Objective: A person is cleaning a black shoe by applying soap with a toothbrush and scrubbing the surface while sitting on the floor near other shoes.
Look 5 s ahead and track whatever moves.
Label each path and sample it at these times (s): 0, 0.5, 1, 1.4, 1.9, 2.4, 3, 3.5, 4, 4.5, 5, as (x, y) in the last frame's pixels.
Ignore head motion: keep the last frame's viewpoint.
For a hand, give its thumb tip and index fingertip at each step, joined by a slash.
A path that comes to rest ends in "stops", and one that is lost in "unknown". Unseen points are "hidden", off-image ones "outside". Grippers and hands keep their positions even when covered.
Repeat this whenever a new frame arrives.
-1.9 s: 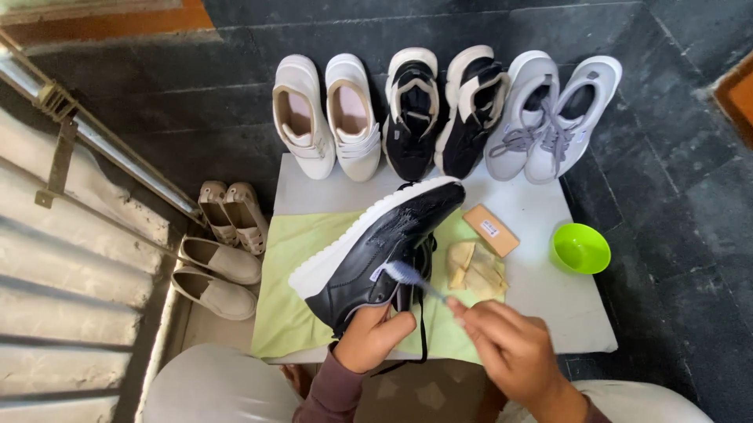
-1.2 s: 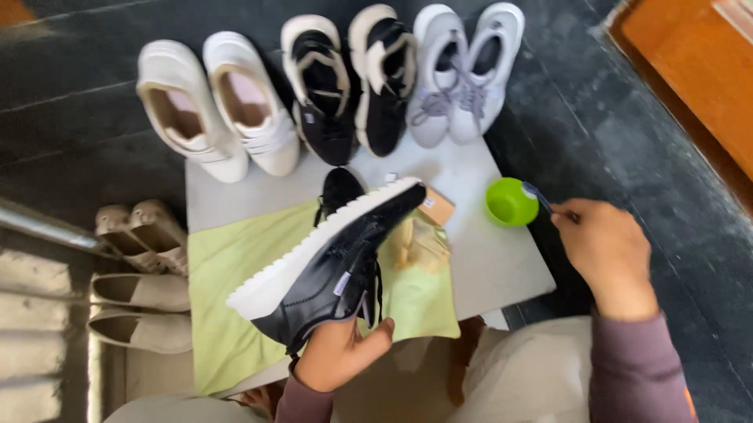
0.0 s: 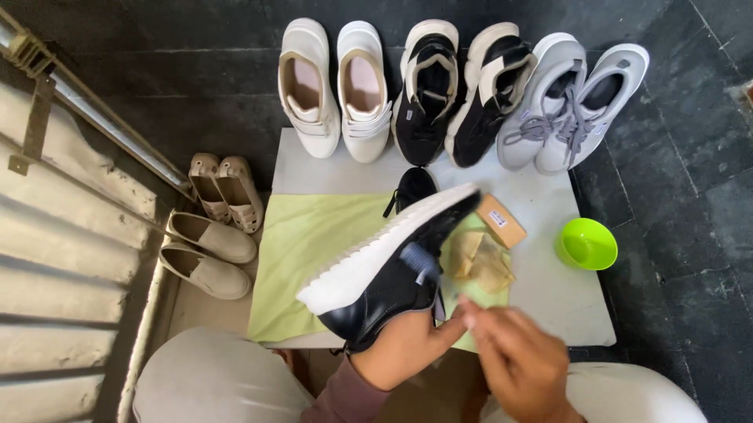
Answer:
black sneaker with white sole: (386, 264) (392, 265) (378, 261) (380, 258) (410, 269) (418, 270) (407, 267) (403, 262) (398, 263) (389, 263) (385, 259)
blue toothbrush: (440, 282) (422, 312) (437, 295) (426, 315) (482, 284) (451, 313) (440, 297) (457, 289) (449, 294) (433, 305) (407, 330)
left hand: (474, 306)/(439, 262) (464, 319)/(436, 318) (461, 302)/(422, 305) (427, 318)/(453, 297) (436, 331)/(424, 322) (444, 329)/(423, 329) (457, 309)/(444, 278) (447, 316)/(432, 317) (445, 312)/(426, 309) (426, 316)/(436, 301) (420, 321)/(439, 302)
right hand: (479, 327)/(467, 314) (450, 346)/(440, 328) (462, 335)/(455, 318) (449, 346)/(440, 359) (521, 307)/(508, 303) (498, 319)/(472, 316) (475, 329)/(466, 322) (488, 323)/(477, 312) (477, 330)/(471, 326) (468, 332)/(453, 318) (451, 349)/(429, 337)

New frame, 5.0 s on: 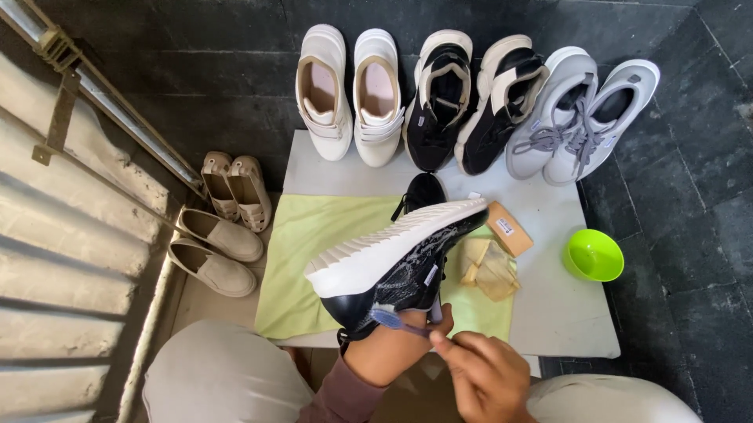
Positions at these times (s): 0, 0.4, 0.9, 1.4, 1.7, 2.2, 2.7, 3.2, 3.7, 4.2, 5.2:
black sneaker with white sole: (394, 261) (405, 263) (413, 258) (412, 258) (412, 265) (412, 269) (414, 270) (422, 261) (435, 252) (432, 246) (441, 240)
blue toothbrush: (415, 330) (432, 323) (481, 291) (454, 320) (496, 282) (455, 302) (469, 292) (501, 271) (475, 282) (533, 247) (492, 268)
left hand: (427, 324)/(447, 305) (463, 313)/(448, 270) (463, 336)/(421, 337) (465, 330)/(430, 335) (464, 317)/(448, 282) (464, 312)/(436, 290) (464, 329)/(437, 321) (481, 340)/(466, 267) (486, 346)/(472, 321) (474, 343)/(461, 258) (390, 300)/(441, 257)
right hand: (459, 350)/(438, 338) (470, 340)/(456, 331) (508, 319)/(503, 320) (491, 338)/(478, 333) (512, 315)/(512, 299) (487, 337)/(477, 332) (497, 324)/(486, 313) (522, 312)/(513, 312) (504, 321)/(493, 299) (552, 291)/(551, 275) (533, 311)/(514, 290)

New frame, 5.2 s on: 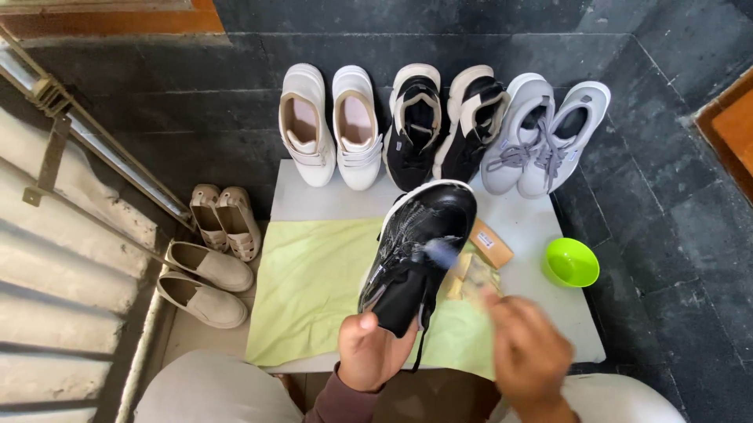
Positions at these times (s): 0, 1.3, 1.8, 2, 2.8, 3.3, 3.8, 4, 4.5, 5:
black sneaker with white sole: (418, 253) (415, 260) (400, 274) (406, 265) (427, 266) (420, 267) (399, 247) (402, 247) (389, 249) (386, 252)
blue toothbrush: (467, 276) (464, 268) (512, 247) (518, 244) (472, 264) (461, 274) (429, 299) (418, 312) (413, 316) (415, 319)
left hand: (373, 311)/(419, 269) (451, 354)/(438, 268) (464, 354)/(438, 263) (457, 356)/(433, 262) (337, 284)/(399, 259) (324, 284)/(385, 261) (311, 281)/(376, 248) (318, 282)/(387, 245) (297, 274)/(363, 239) (285, 272)/(354, 242)
right hand: (507, 314)/(488, 296) (495, 304)/(478, 283) (529, 289)/(523, 283) (530, 283)/(526, 280) (493, 298)/(486, 285) (492, 310)/(480, 293) (466, 328)/(453, 316) (454, 339)/(439, 323) stops

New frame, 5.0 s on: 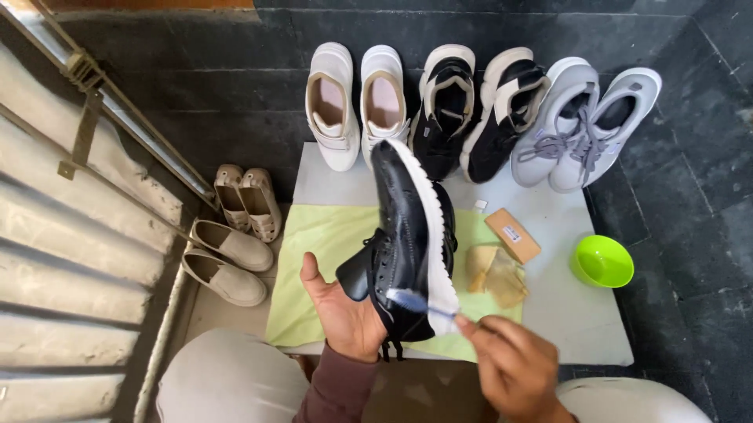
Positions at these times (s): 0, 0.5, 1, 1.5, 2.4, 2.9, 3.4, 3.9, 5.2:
black sneaker with white sole: (411, 240) (408, 247) (413, 251) (430, 255) (445, 222) (418, 203) (407, 203) (401, 209) (415, 238)
blue toothbrush: (438, 310) (449, 305) (452, 296) (479, 293) (511, 241) (465, 248) (456, 257) (439, 269) (433, 312)
left hand: (308, 255)/(378, 228) (302, 253)/(383, 225) (307, 256)/(379, 236) (334, 259)/(396, 236) (451, 287)/(438, 229) (446, 281)/(438, 242) (436, 273)/(426, 259) (420, 268)/(408, 237) (321, 281)/(410, 225)
right hand: (482, 332)/(463, 319) (481, 328)/(473, 318) (484, 323)/(471, 313) (455, 323)/(485, 262) (504, 283)/(511, 249) (487, 294)/(485, 263) (478, 305)/(474, 275) (470, 315)/(455, 288) (497, 322)/(455, 313)

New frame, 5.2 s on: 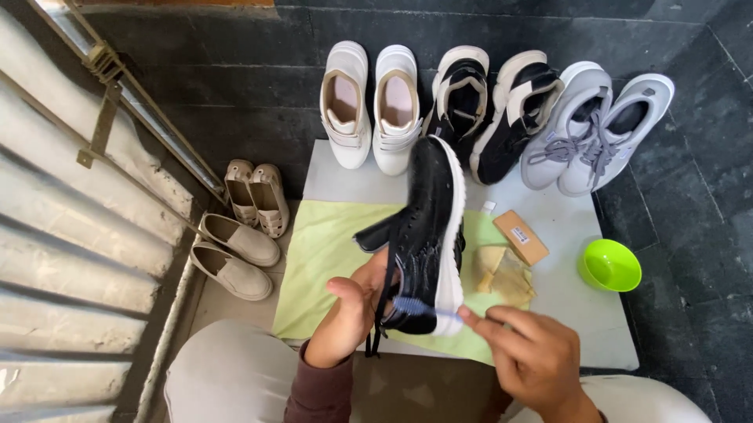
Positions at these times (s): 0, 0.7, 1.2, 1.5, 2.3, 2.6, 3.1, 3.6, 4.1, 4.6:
black sneaker with white sole: (428, 237) (450, 242) (401, 218) (396, 212) (375, 208) (377, 215) (397, 243) (389, 247) (391, 248) (392, 253)
blue toothbrush: (441, 313) (464, 288) (445, 297) (473, 278) (461, 285) (436, 305) (434, 298) (458, 279) (446, 286) (411, 316)
left hand: (336, 276)/(423, 225) (356, 287)/(445, 232) (303, 278)/(381, 215) (335, 300)/(394, 216) (301, 282)/(354, 217) (298, 278)/(351, 211) (337, 253)/(364, 229) (357, 253)/(380, 218) (359, 253)/(378, 220) (332, 247)/(396, 226)
right hand: (505, 324)/(463, 314) (504, 315)/(483, 298) (493, 320)/(468, 308) (510, 304)/(491, 292) (499, 308)/(483, 297) (483, 326)/(456, 313) (483, 323)/(459, 308) (486, 305)/(477, 292) (477, 312)/(466, 297) (460, 338)/(434, 322)

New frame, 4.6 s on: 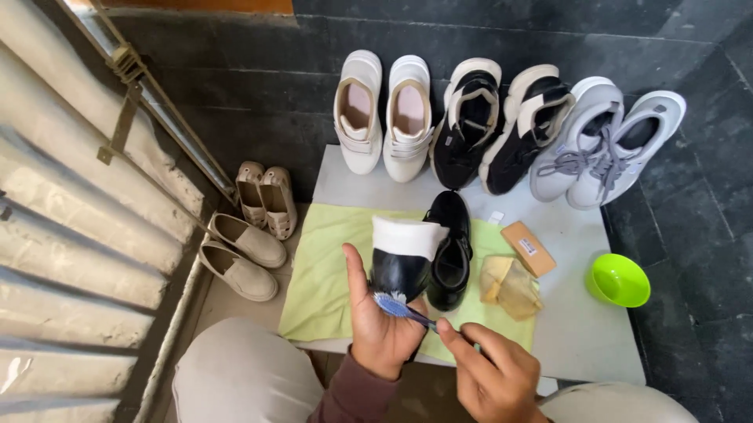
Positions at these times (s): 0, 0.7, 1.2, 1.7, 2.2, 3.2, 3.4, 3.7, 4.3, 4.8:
black sneaker with white sole: (404, 256) (384, 262) (393, 263) (400, 265) (403, 269) (388, 266) (411, 271) (397, 267) (385, 261) (376, 256)
blue toothbrush: (421, 318) (438, 306) (448, 298) (421, 324) (444, 308) (436, 311) (435, 314) (457, 298) (431, 321) (466, 291)
left hand: (345, 248)/(409, 230) (357, 293)/(382, 264) (367, 281)/(394, 252) (355, 275)/(403, 245) (366, 263)/(398, 237) (350, 256)/(386, 237) (372, 256)/(412, 232) (363, 252)/(392, 226) (366, 242)/(389, 223) (346, 255)/(364, 219)
right hand: (469, 343)/(443, 325) (470, 334)/(456, 318) (468, 328)/(465, 334) (457, 345)/(441, 330) (475, 331)/(467, 316) (469, 332)/(456, 323) (477, 338)/(457, 322) (489, 319)/(480, 307) (481, 339)/(455, 327) (499, 310)/(488, 302)

